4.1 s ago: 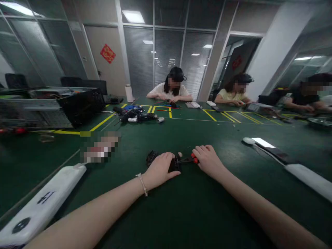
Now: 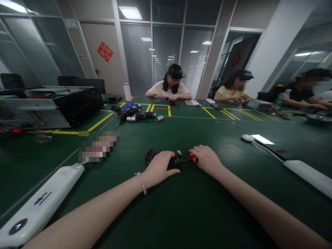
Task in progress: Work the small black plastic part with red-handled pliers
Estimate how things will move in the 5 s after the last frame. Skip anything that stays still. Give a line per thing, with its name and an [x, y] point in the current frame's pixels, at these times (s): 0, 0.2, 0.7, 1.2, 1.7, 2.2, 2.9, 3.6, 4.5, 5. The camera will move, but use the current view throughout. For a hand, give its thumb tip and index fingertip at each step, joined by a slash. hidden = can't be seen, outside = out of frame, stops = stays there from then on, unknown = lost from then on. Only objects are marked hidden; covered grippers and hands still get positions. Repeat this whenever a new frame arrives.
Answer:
red-handled pliers: [192, 158] [192, 158] [193, 158] [193, 158] [195, 155] [201, 145] stops
black plastic mouse inner frame: [173, 163] [173, 163] [173, 162] [173, 162] [174, 163] [174, 163] [174, 163] [170, 151] [145, 138] [147, 138]
left hand: [179, 172]/[176, 156] [179, 172]/[175, 156] [180, 173]/[177, 154] [180, 173]/[177, 154] [179, 173]/[176, 156] [180, 173]/[176, 156] [180, 173]/[176, 156] [177, 161]/[174, 143] [148, 145]/[144, 133] [151, 172]/[157, 149]
right hand: [198, 156]/[190, 153] [198, 157]/[191, 153] [199, 160]/[190, 152] [199, 159]/[190, 152] [201, 156]/[192, 150] [206, 147]/[204, 144] [208, 148]/[202, 142] stops

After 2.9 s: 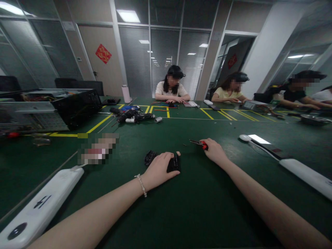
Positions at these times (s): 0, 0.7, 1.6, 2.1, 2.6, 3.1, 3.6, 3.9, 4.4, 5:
red-handled pliers: [203, 145] [202, 146] [202, 146] [202, 146] [202, 146] [196, 150] [185, 152] stops
black plastic mouse inner frame: [173, 164] [169, 152] [144, 140] stops
black plastic mouse shell: [150, 158] [150, 158] [150, 158] [150, 160] [171, 159] stops
left hand: [180, 174]/[176, 157] [176, 162]/[173, 144] [148, 146]/[144, 134] [151, 173]/[157, 150] [179, 170]/[175, 149] [177, 168]/[174, 149] [178, 168]/[175, 153] stops
right hand: [206, 148]/[201, 142] [206, 150]/[201, 144] [206, 150]/[200, 145] [207, 150]/[201, 145] [206, 150]/[201, 145] [201, 152]/[193, 145] [189, 153]/[180, 146] [190, 153]/[182, 149] [190, 153]/[183, 150] [190, 153]/[185, 151]

